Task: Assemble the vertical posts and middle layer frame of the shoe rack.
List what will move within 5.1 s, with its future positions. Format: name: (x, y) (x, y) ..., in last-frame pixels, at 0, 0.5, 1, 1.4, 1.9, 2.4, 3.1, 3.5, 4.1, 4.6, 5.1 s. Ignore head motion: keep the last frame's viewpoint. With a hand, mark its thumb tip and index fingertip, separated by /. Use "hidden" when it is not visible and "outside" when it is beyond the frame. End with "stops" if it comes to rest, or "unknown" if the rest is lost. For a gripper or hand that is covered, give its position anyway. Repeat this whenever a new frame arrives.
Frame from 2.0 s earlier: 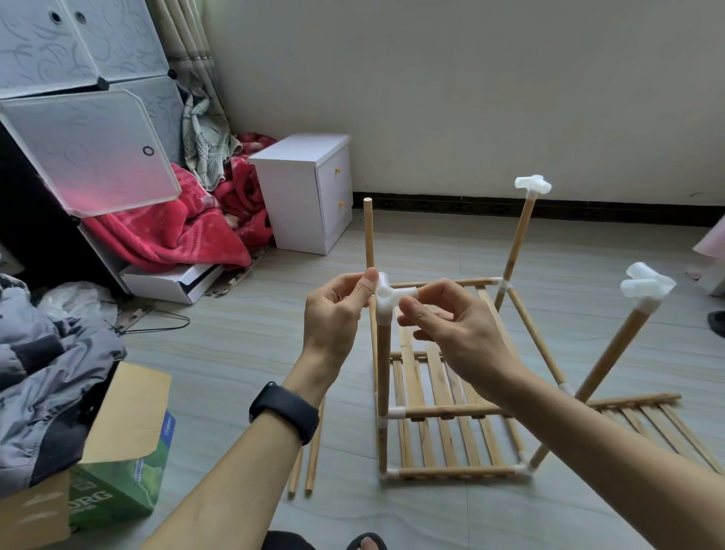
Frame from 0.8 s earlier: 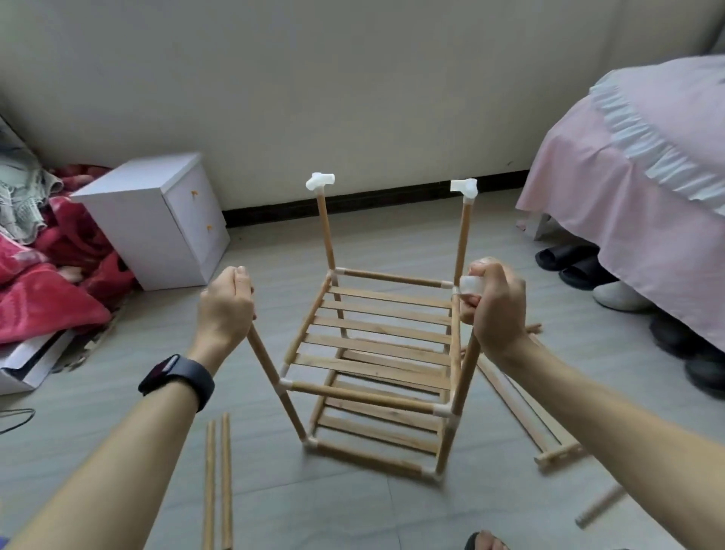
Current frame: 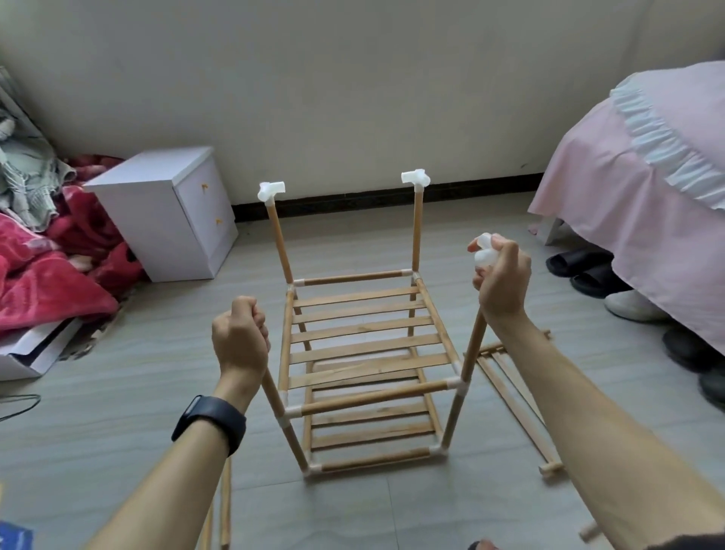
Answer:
white plastic corner connector: hidden hidden hidden hidden outside outside (205, 414) (241, 260) (242, 278) (234, 287) (242, 301)
left hand: (248, 301)/(261, 323) (240, 311)/(257, 336) (251, 290)/(270, 323) (272, 305)/(266, 328) outside/(184, 542) outside (215, 416)/(215, 396) (232, 260)/(247, 242) (229, 286)/(231, 273) (216, 287)/(224, 271) (233, 285)/(242, 269)
right hand: (497, 239)/(471, 250) (493, 249)/(477, 283) (501, 236)/(480, 267) (468, 303)/(478, 312) (286, 428)/(302, 377) (283, 428)/(295, 378) (287, 387)/(298, 368) (254, 239)/(242, 253) (269, 285)/(259, 276) (244, 314)/(240, 295) (241, 326)/(245, 306)

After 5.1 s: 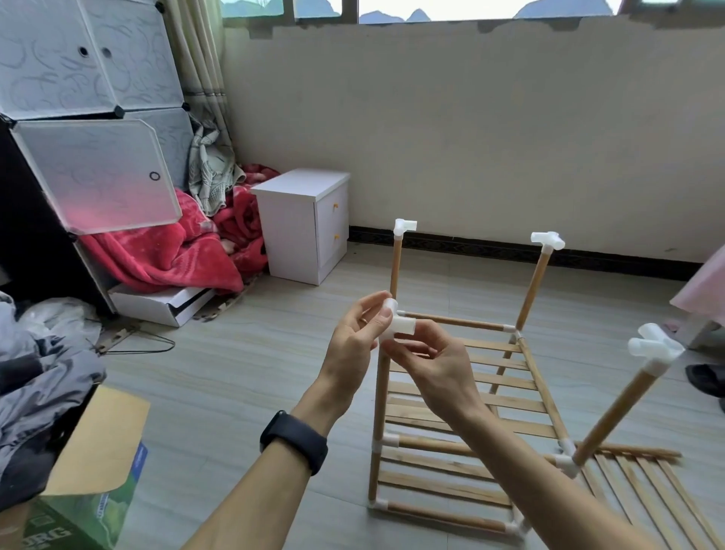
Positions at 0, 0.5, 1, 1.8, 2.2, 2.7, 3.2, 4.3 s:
wooden rod: (294, 473) (294, 473) (294, 473) (294, 473) (299, 454) (311, 378) (519, 283) (539, 359)
left hand: (391, 306)/(395, 294) (391, 312)/(395, 308) (393, 309)/(397, 303) (294, 514)/(284, 510) (292, 523)/(297, 515) (296, 434)/(298, 417) (384, 276)/(400, 261) (391, 302)/(400, 321)
right hand: (387, 343)/(390, 326) (415, 323)/(402, 324) (416, 324)/(405, 334) (381, 467)/(386, 415) (377, 466)/(387, 418) (385, 451)/(392, 423) (536, 259)/(497, 274) (530, 341)/(526, 352)

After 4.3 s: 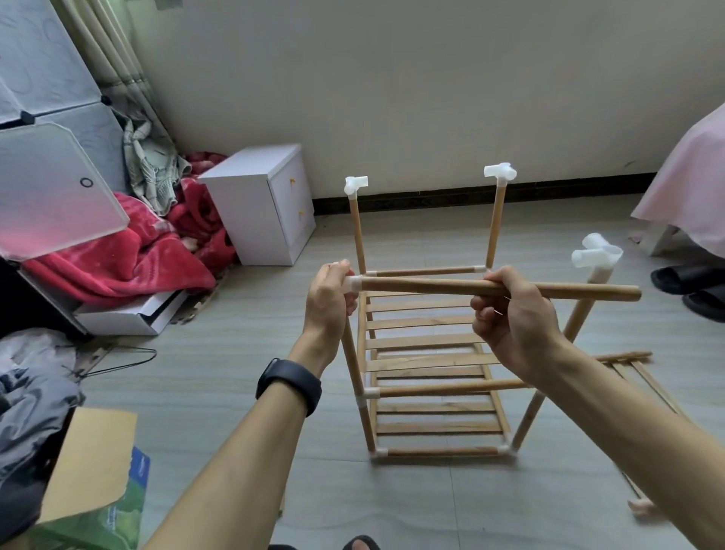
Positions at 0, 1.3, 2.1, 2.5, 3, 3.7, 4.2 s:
wooden shoe rack frame: (431, 346) (431, 346) (431, 346) (431, 346) (439, 341) (439, 344) (433, 363)
white plastic corner connector: (350, 284) (353, 271) (353, 271) (353, 271) (341, 277) (342, 274) (497, 172)
wooden rod: (493, 288) (437, 284) (423, 278) (418, 277) (440, 272) (444, 266) (499, 266)
left hand: (344, 262)/(356, 279) (606, 272)/(567, 255) (582, 259)/(564, 246) (559, 265)/(567, 235) (344, 257)/(351, 256) (338, 267)/(361, 265) (451, 286)/(461, 291)
right hand: (483, 272)/(479, 284) (615, 238)/(580, 256) (607, 247)/(583, 267) (587, 249)/(565, 270) (577, 228)/(550, 259) (563, 233)/(552, 258) (512, 228)/(531, 223)

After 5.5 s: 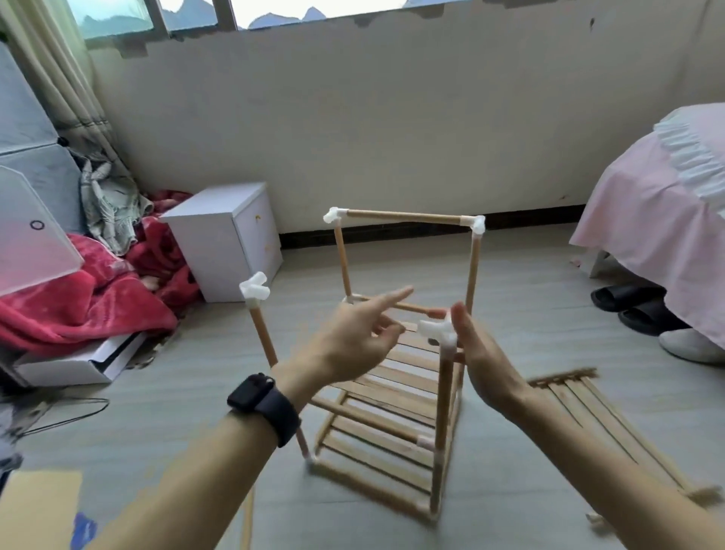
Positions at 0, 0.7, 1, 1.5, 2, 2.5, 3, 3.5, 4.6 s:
wooden rod: (248, 519) (248, 519) (248, 519) (248, 519) (248, 519) (247, 460) (195, 364) (420, 289) (414, 315)
left hand: (400, 328)/(410, 285) (289, 300)/(302, 311) (285, 301)/(297, 313) (291, 298)/(305, 313) (261, 480)/(243, 485) outside/(256, 543) (229, 419)/(230, 407) (291, 286)/(276, 258) (287, 307)/(295, 324)
right hand: (452, 305)/(423, 322) (504, 281)/(497, 305) (503, 289)/(495, 307) (511, 280)/(496, 302) (379, 447)/(388, 411) (340, 445)/(345, 402) (329, 413)/(346, 376) (425, 270)/(411, 287) (423, 300)/(414, 312)

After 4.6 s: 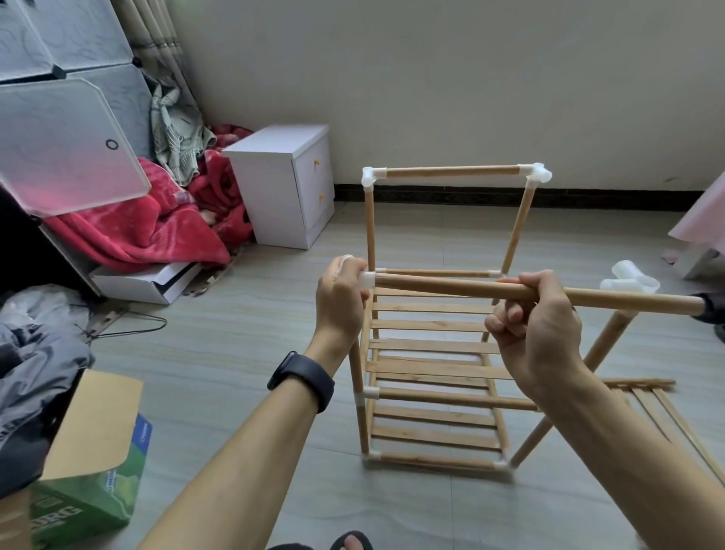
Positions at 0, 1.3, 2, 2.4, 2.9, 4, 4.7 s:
wooden rod: (532, 293) (497, 286) (479, 283) (462, 272) (458, 279) (475, 280) (462, 280)
left hand: (356, 259)/(364, 279) (358, 251)/(359, 248) (581, 290)/(549, 282) (566, 266)/(536, 262) (563, 280)/(535, 271) (376, 240)/(368, 228) (341, 259)/(358, 257)
right hand: (520, 276)/(510, 287) (596, 272)/(554, 304) (631, 246)/(601, 290) (631, 253)/(599, 285) (632, 258)/(595, 288) (613, 257)/(578, 275) (590, 272)/(592, 287)

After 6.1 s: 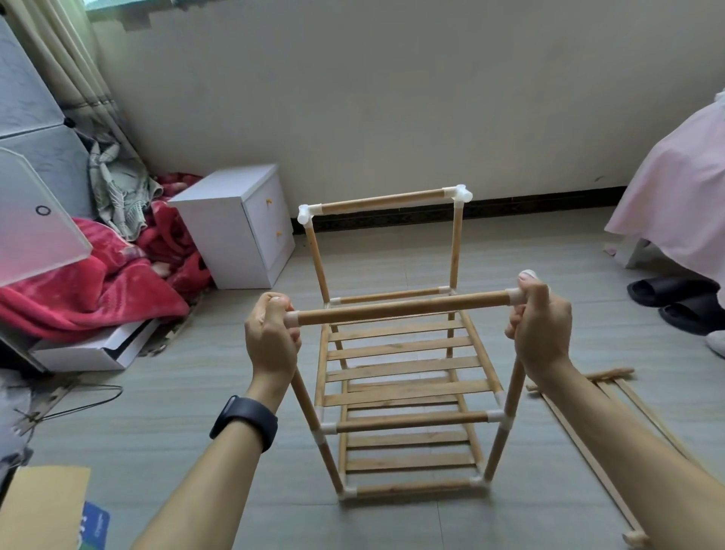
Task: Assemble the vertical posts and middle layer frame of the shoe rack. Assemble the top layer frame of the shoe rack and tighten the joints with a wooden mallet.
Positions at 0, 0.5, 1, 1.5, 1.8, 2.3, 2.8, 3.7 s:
wooden rod: (402, 307) (396, 307) (374, 303) stops
slatted wooden shelf panel: (623, 448) (623, 448) (623, 448) (652, 433) (647, 442) (724, 365) (516, 180) (397, 231)
left hand: (278, 301)/(291, 313) (277, 297)/(271, 286) (497, 449)/(486, 388) (487, 446)/(475, 402) (479, 440)/(477, 404) (481, 440)/(491, 423) (431, 259)/(431, 236) (278, 270)/(291, 269)
right hand: (528, 275)/(512, 307) (540, 284)/(504, 311) (594, 507)/(606, 509) (617, 521)/outside outside/(629, 549) (681, 439)/(701, 428) (600, 292)/(605, 281) (520, 240)/(504, 258)

